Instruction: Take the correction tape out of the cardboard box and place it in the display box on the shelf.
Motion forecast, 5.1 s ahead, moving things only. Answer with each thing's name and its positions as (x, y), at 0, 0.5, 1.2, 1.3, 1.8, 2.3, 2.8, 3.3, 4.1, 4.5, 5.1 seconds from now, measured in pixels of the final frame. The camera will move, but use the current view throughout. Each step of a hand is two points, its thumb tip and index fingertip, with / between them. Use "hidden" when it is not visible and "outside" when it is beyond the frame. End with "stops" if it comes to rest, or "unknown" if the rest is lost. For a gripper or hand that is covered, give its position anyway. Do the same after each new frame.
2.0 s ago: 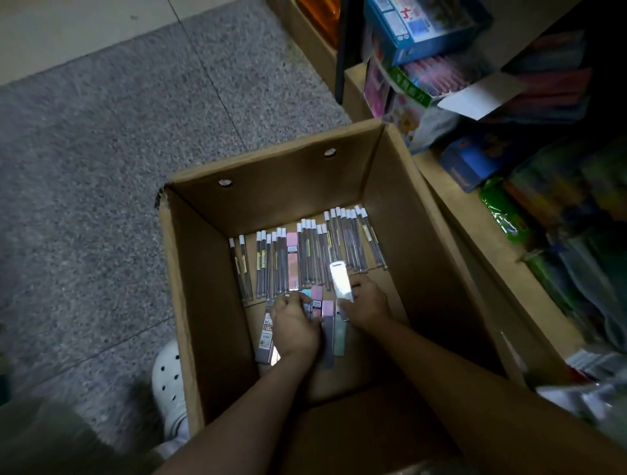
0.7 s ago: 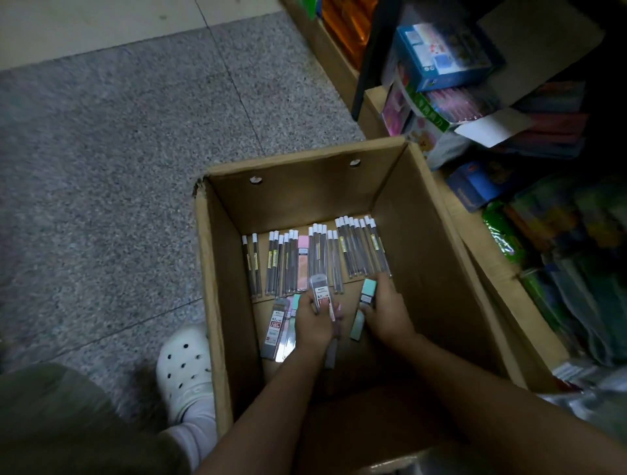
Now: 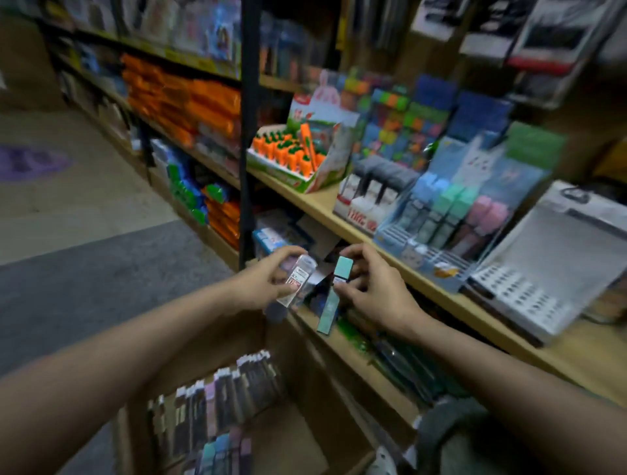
clear grey case with red-and-white label: (292, 286) (379, 259) (368, 232) (369, 233) (366, 225) (373, 179) (357, 174) (349, 188) stops
mint green slim case: (334, 295) (476, 219) (445, 216) (445, 215) (436, 223) (436, 223) (436, 223) hidden hidden hidden hidden
clear grey case with red-and-white label: (193, 463) (193, 463) (193, 463) (193, 463) (193, 463) (193, 463) (193, 463) (193, 463) (193, 463) (193, 463) (216, 450)
pink slim case with dark back: (246, 456) (246, 456) (246, 456) (246, 456) (246, 456) (246, 456) (246, 456) (246, 456) (246, 456) (246, 456) (260, 434)
left hand: (295, 286)/(306, 256) (387, 253)/(393, 215) (371, 226)/(367, 198) (371, 227)/(373, 211) (368, 219)/(373, 214) (349, 200)/(344, 195) (346, 203)/(329, 186) (353, 210)/(338, 194) (225, 414)/(219, 407) outside/(187, 462) outside/(216, 450)
right hand: (334, 281)/(340, 257) (479, 209)/(499, 188) (453, 210)/(467, 195) (450, 214)/(461, 198) (456, 194)/(463, 178) (382, 158)/(389, 144) (359, 154)/(368, 142) (350, 174)/(355, 161) (274, 396)/(264, 395) (248, 468)/(256, 429) (258, 450)/(257, 439)

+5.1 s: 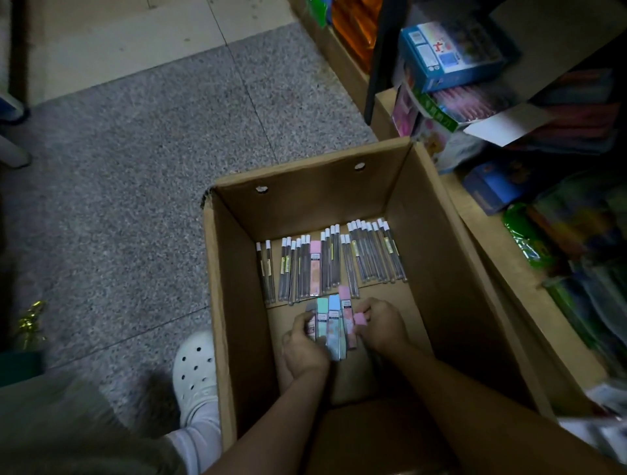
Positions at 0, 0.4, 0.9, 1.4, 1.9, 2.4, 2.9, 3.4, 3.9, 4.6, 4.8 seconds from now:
clear grey case with red-and-white label: (311, 326) (316, 319) (330, 303) (304, 305) (334, 257) outside outside outside outside outside outside
pink slim case with dark back: (361, 325) (377, 320) (349, 309) (319, 310) (357, 270) outside hidden outside outside hidden hidden
pink slim case: (348, 316) (348, 316) (347, 310) (346, 303) (398, 265) hidden hidden hidden hidden hidden hidden
left hand: (319, 340)/(313, 312) (338, 337)/(322, 322) (347, 317)/(342, 299) (323, 314)/(314, 303) (358, 277)/(361, 260) outside unknown
right hand: (355, 327)/(356, 318) (374, 298)/(382, 292) (342, 293)/(346, 281) (343, 315)/(356, 304) (390, 268)/(404, 225) unknown

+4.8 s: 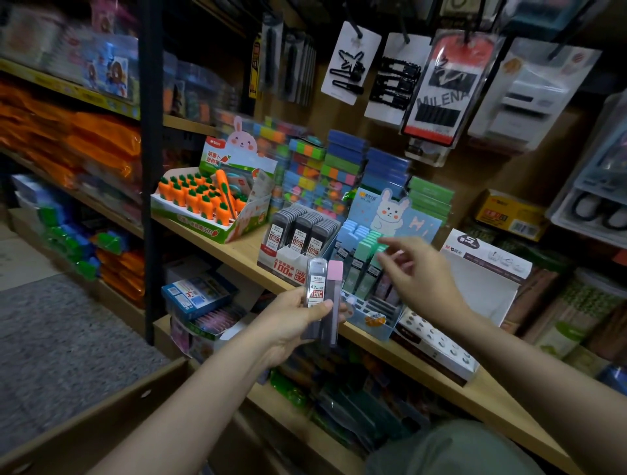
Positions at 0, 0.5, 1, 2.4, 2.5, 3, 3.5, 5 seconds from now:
clear grey case with red-and-white label: (315, 295) (285, 289) (306, 296) (315, 293) (309, 280) (283, 217) (270, 239) hidden
pink slim case with dark back: (332, 302) (330, 273) (409, 272) hidden hidden hidden hidden hidden
left hand: (330, 303)/(339, 294) (295, 283)/(306, 285) (311, 283)/(322, 289) (320, 290)/(322, 279) (311, 278)/(311, 271) (278, 254)/(257, 233) (284, 254)/(265, 237) outside
right hand: (376, 254)/(377, 232) (342, 253)/(340, 252) (418, 260)/(416, 238) (322, 271)/(324, 251) (319, 259)/(321, 246) (295, 194)/(300, 190) (277, 224)/(284, 216) outside

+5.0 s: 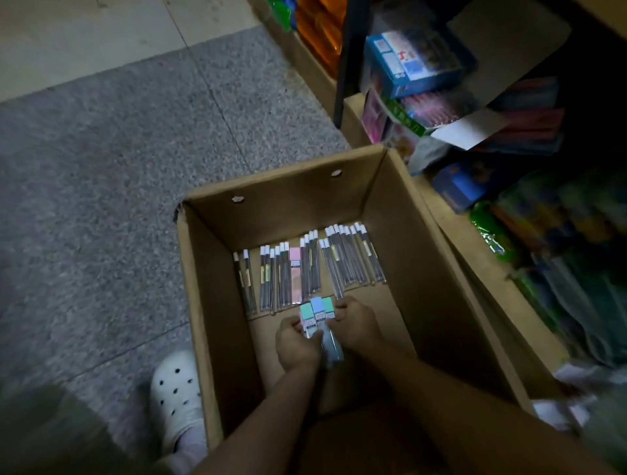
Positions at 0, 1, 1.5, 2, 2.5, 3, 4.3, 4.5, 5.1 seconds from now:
mint green slim case: (331, 318) (361, 311) (492, 209) hidden hidden outside hidden hidden hidden
mint green slim case: (309, 321) (326, 289) (456, 163) outside outside outside outside outside hidden
pink slim case: hidden (316, 286) (428, 167) outside outside outside outside outside outside
left hand: (321, 331)/(303, 322) (331, 288)/(324, 283) (460, 171)/(452, 161) outside outside outside outside outside outside
right hand: (327, 322)/(336, 307) (362, 302)/(370, 279) (506, 180)/(553, 142) unknown

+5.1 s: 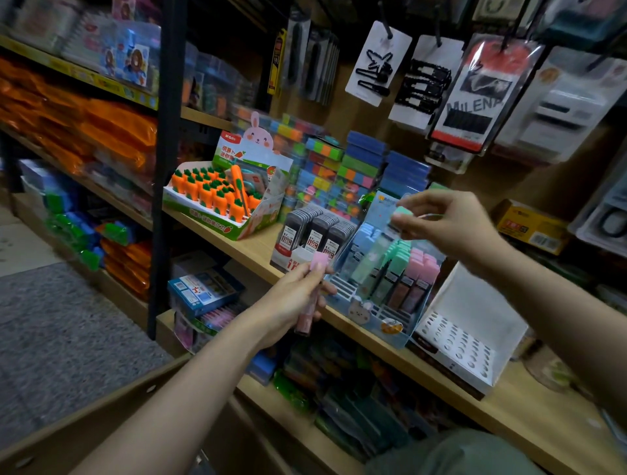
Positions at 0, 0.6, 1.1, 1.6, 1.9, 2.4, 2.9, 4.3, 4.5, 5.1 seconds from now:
mint green slim case: (380, 246) (388, 276) (386, 284) (386, 284) (386, 284) (386, 284) (386, 284) hidden hidden hidden
pink slim case: (312, 292) (314, 295) (318, 295) (338, 265) (390, 219) (456, 247) (430, 287) hidden hidden hidden
left hand: (325, 262)/(337, 270) (321, 279)/(330, 270) (327, 280)/(336, 269) (339, 268)/(343, 260) (317, 260)/(322, 246) (343, 250)/(360, 226) (363, 312)/(364, 284) outside outside outside
right hand: (395, 219)/(396, 207) (389, 267)/(395, 257) (386, 272)/(400, 244) (349, 247)/(350, 237) (413, 199)/(412, 204) (473, 230)/(470, 228) (440, 267)/(441, 265) outside outside outside

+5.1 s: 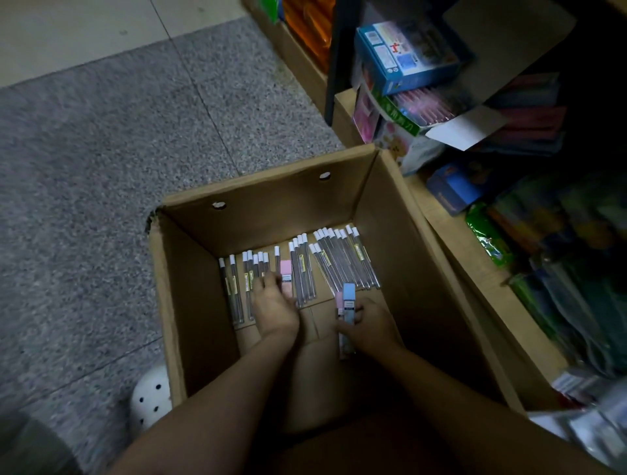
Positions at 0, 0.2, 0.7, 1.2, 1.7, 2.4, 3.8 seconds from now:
light blue slim case: (349, 313) (350, 310) (361, 294) outside hidden hidden hidden
pink slim case: (340, 318) (341, 318) (348, 304) outside hidden hidden outside
pink slim case: (286, 279) (290, 295) (311, 267) (487, 130) hidden outside outside
left hand: (288, 296)/(279, 275) (295, 311)/(281, 282) (305, 274)/(303, 277) (551, 110)/(575, 132) unknown
right hand: (337, 324)/(349, 310) (336, 316)/(348, 307) (342, 300)/(352, 293) outside unknown

